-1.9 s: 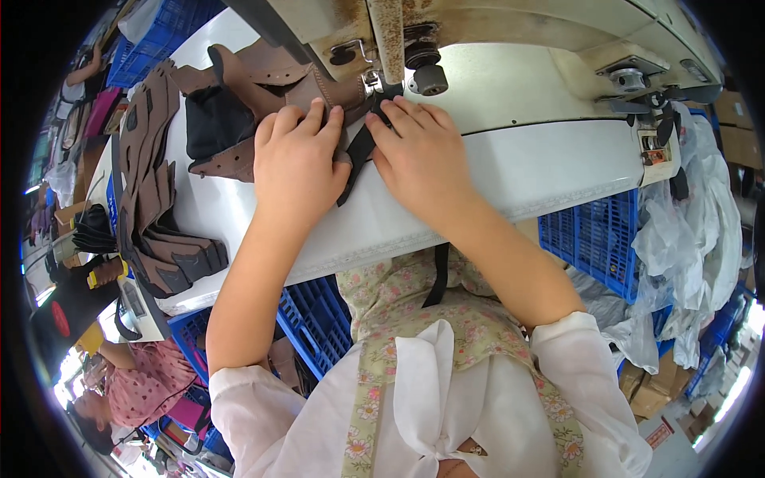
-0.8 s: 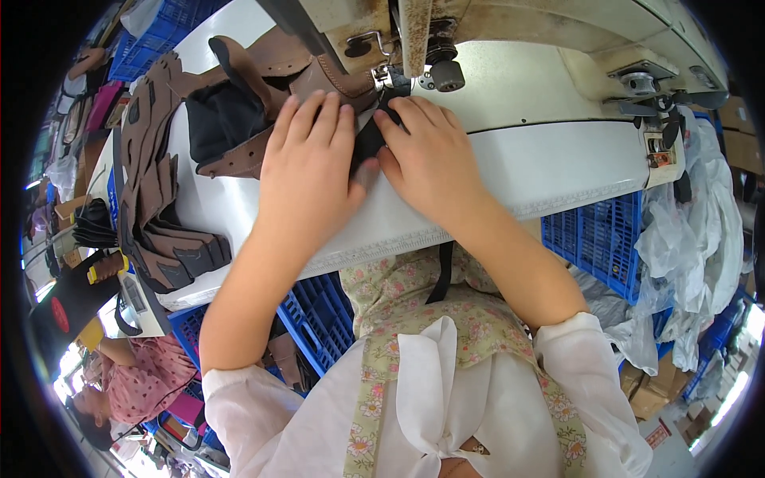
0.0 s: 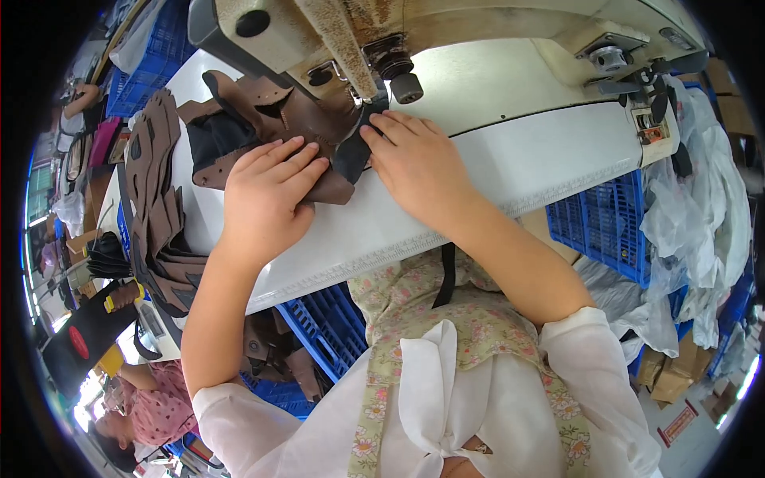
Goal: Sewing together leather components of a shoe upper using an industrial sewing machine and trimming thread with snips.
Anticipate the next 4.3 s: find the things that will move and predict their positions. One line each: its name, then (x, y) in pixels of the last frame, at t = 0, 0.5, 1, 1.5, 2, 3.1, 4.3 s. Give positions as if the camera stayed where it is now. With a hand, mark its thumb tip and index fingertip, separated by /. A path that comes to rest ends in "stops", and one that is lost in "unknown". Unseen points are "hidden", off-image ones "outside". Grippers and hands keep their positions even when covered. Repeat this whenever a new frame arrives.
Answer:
brown leather shoe upper with black tongue and trim: (280, 129) (284, 136) (278, 141) (282, 140) (285, 146) (298, 147) (297, 143)
left hand: (291, 198)/(318, 159) (313, 207)/(333, 164) (325, 204)/(341, 163) (337, 199)/(348, 160) (350, 200)/(362, 154) (337, 192)/(358, 150) (337, 194)/(352, 154)
right hand: (375, 160)/(370, 129) (379, 158)/(372, 132) (384, 151)/(373, 124) (391, 154)/(371, 131) (397, 146)/(376, 123) stops

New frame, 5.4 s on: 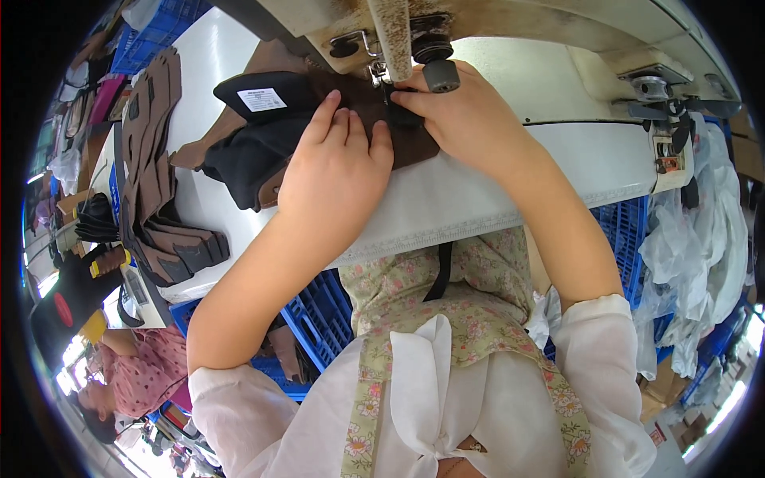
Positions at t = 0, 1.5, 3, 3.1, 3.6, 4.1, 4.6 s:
left hand: (366, 158)/(372, 127) (332, 177)/(360, 109) (354, 171)/(364, 119) (354, 172)/(363, 120) (360, 168)/(366, 126) (372, 156)/(372, 117) (361, 153)/(353, 114)
right hand: (424, 111)/(401, 100) (421, 111)/(403, 105) (401, 119)/(401, 115) (403, 123)/(402, 116) (409, 122)/(400, 106) (416, 112)/(415, 100) (406, 121)/(416, 114)

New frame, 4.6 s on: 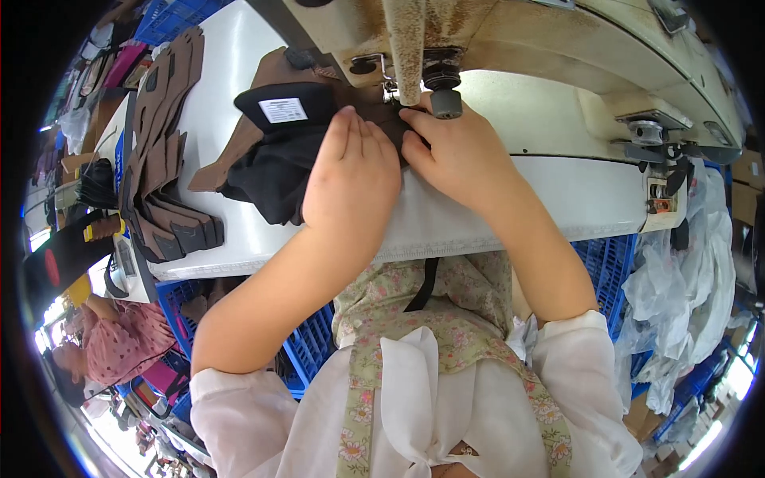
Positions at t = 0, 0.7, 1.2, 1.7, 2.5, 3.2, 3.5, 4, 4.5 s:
brown leather shoe upper with black tongue and trim: (307, 131) (305, 131) (306, 127) (300, 129) (301, 125) (300, 116) (303, 112) (304, 104) (303, 103)
left hand: (363, 163)/(361, 125) (371, 165)/(371, 128) (366, 161)/(375, 127) (366, 159)/(374, 127) (377, 140)/(373, 120) (362, 150)/(372, 111) (360, 148)/(371, 111) stops
right hand: (410, 138)/(419, 133) (411, 140)/(409, 123) (411, 134)/(406, 111) (409, 129)/(403, 109) (413, 116)/(412, 101) (424, 120)/(404, 108) (411, 121)/(413, 121) (418, 126)/(416, 118) (428, 126)/(413, 110)

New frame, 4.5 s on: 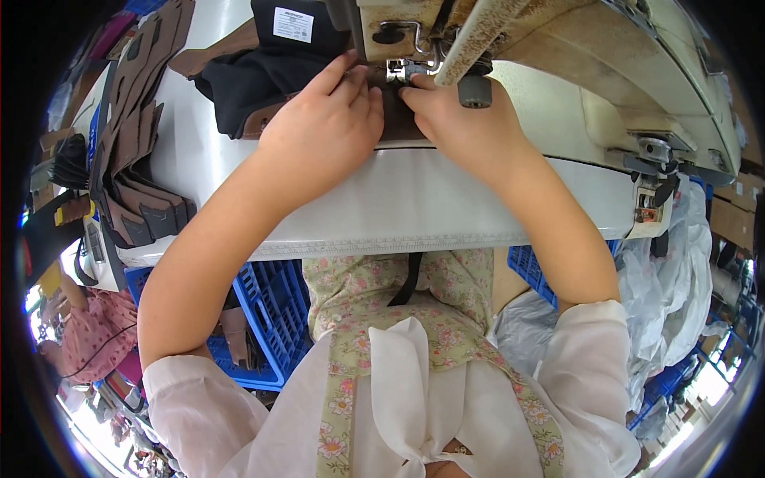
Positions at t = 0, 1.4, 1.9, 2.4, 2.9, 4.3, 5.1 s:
right hand: (431, 113)/(417, 95) (446, 115)/(421, 96) (450, 123)/(415, 95) (452, 116)/(417, 93) (453, 108)/(418, 89) (437, 101)/(418, 92) (451, 97)/(416, 83)

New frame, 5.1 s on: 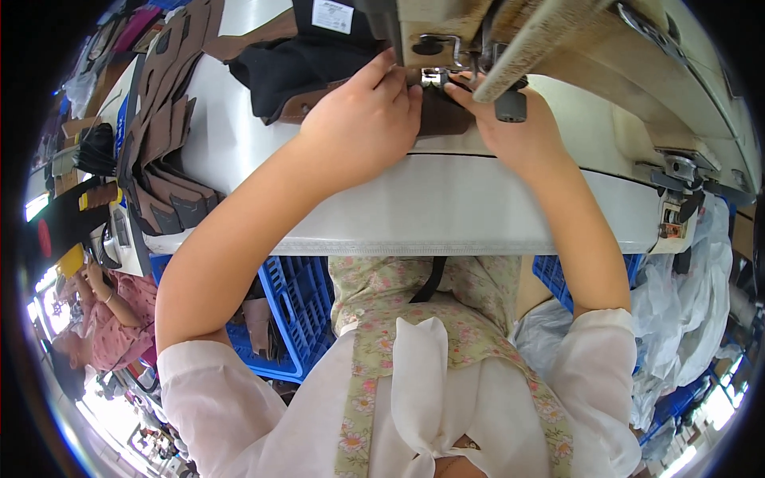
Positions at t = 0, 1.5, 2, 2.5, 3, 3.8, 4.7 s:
brown leather shoe upper with black tongue and trim: (332, 69) (343, 77) (336, 75) (335, 66) (331, 56) stops
left hand: (396, 117)/(405, 87) (389, 129)/(425, 104) (390, 130)/(416, 109) (392, 127)/(417, 110) (388, 121)/(416, 104) (390, 113)/(416, 95) (275, 107)/(241, 75)
right hand: (480, 103)/(445, 87) (466, 98)/(445, 86) (467, 96)/(443, 85) (472, 97)/(448, 86) (471, 95)/(434, 81) (476, 93)/(440, 73) (473, 101)/(464, 91)

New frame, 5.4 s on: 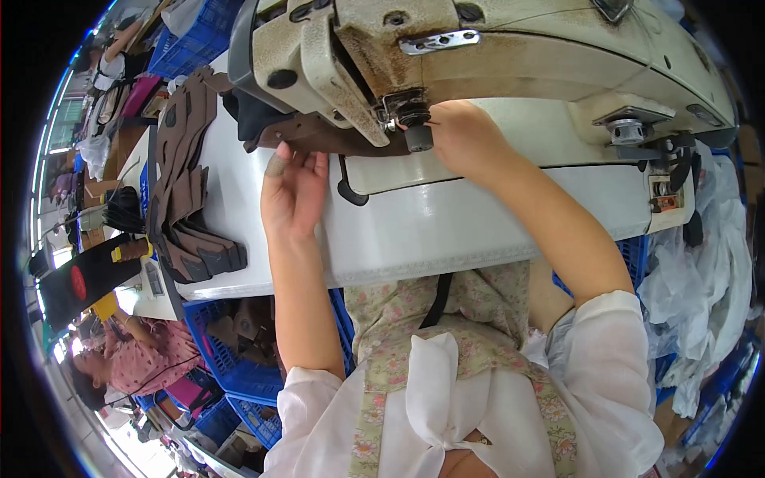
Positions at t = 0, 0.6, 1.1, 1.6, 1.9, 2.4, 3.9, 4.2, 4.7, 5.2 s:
brown leather shoe upper with black tongue and trim: (305, 125) (301, 124) (303, 129) (300, 132) (299, 136) (306, 137) (308, 143) (306, 140) (300, 146) (299, 149)
left hand: (275, 146)/(290, 130) (299, 124)/(306, 101) (315, 128)/(313, 104) (315, 124)/(302, 120) (316, 126)/(304, 118) (332, 133)/(314, 120) (327, 170)/(352, 141) (335, 157)/(359, 141) (332, 167)/(354, 142) (349, 181)/(369, 148)
right hand: (428, 136)/(407, 127) (427, 133)/(408, 123) (425, 135)/(406, 126) (418, 133)/(406, 124) (412, 133)/(405, 122) (413, 133)/(406, 122) (422, 154)/(383, 154) (417, 153)/(388, 154) (419, 155)/(388, 152) (428, 146)/(406, 136)

